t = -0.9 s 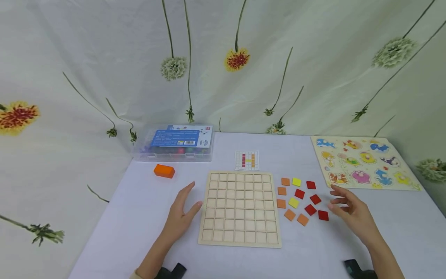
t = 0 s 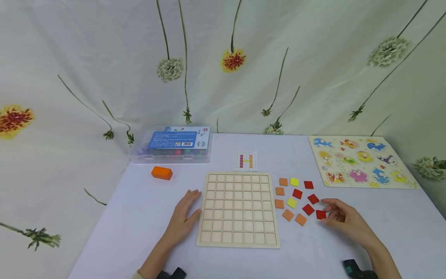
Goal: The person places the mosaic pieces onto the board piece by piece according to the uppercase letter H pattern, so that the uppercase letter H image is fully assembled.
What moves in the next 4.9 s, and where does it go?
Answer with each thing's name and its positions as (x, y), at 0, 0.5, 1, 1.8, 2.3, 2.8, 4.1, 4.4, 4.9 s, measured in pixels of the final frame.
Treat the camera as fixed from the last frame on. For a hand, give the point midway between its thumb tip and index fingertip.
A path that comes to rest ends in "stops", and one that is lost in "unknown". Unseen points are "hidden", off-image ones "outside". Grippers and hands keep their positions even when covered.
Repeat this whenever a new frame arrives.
red square mosaic tile: (321, 215) (321, 215) (321, 215) (320, 207) (293, 185) (252, 175) (228, 186) stops
right hand: (311, 210) (311, 213) (311, 216) (311, 208) (285, 186) (246, 176) (221, 187) (222, 187) (235, 187)

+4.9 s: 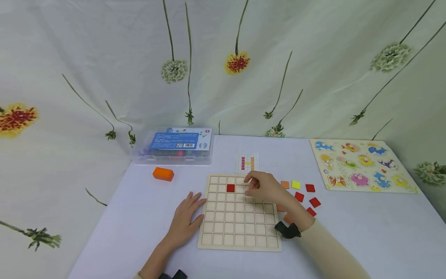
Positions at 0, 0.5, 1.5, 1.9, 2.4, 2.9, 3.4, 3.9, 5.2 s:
red square mosaic tile: (315, 202) (315, 202) (315, 202) (315, 202) (315, 202) (315, 201) (317, 194) (293, 188) (231, 192)
right hand: (237, 189) (293, 188) (305, 200) (305, 201) (306, 202) (306, 201) (309, 196) (285, 189) (224, 194)

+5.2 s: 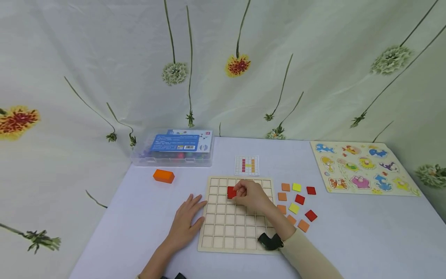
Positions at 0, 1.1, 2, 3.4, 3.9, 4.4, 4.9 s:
red square mosaic tile: (311, 215) (311, 215) (311, 215) (311, 215) (310, 216) (312, 211) (301, 200)
right hand: (225, 196) (224, 200) (295, 199) (301, 212) (301, 213) (303, 212) (294, 201)

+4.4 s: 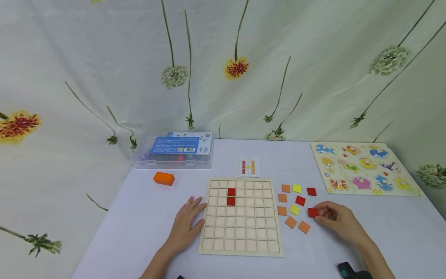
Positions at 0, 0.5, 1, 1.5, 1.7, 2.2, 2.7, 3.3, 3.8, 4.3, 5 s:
red square mosaic tile: (313, 212) (301, 201) (267, 195) (240, 200) (235, 203) (231, 209) stops
right hand: (304, 213) (294, 202) (260, 197) (233, 202) (228, 205) (225, 209) (224, 212) (234, 209) (281, 194) (295, 195) (294, 201)

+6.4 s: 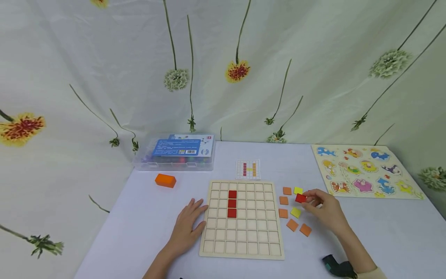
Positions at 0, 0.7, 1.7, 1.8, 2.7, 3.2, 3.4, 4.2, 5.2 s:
red square mosaic tile: (300, 198) (262, 201) (232, 220) stops
right hand: (294, 200) (255, 203) (225, 221) (226, 222) (225, 224) (228, 221) (240, 214) (302, 190) (306, 194)

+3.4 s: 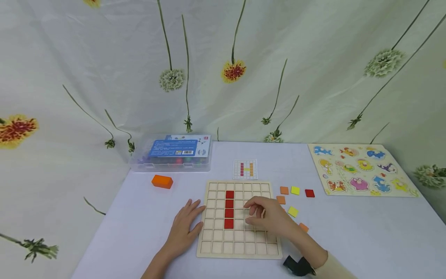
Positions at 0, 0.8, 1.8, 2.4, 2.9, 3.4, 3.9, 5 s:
red square mosaic tile: (309, 193) (309, 193) (309, 193) (309, 193) (308, 195) (311, 193) (289, 193) (230, 231)
right hand: (237, 215) (299, 190) (303, 193) (302, 194) (302, 196) (303, 194) (281, 195) (223, 234)

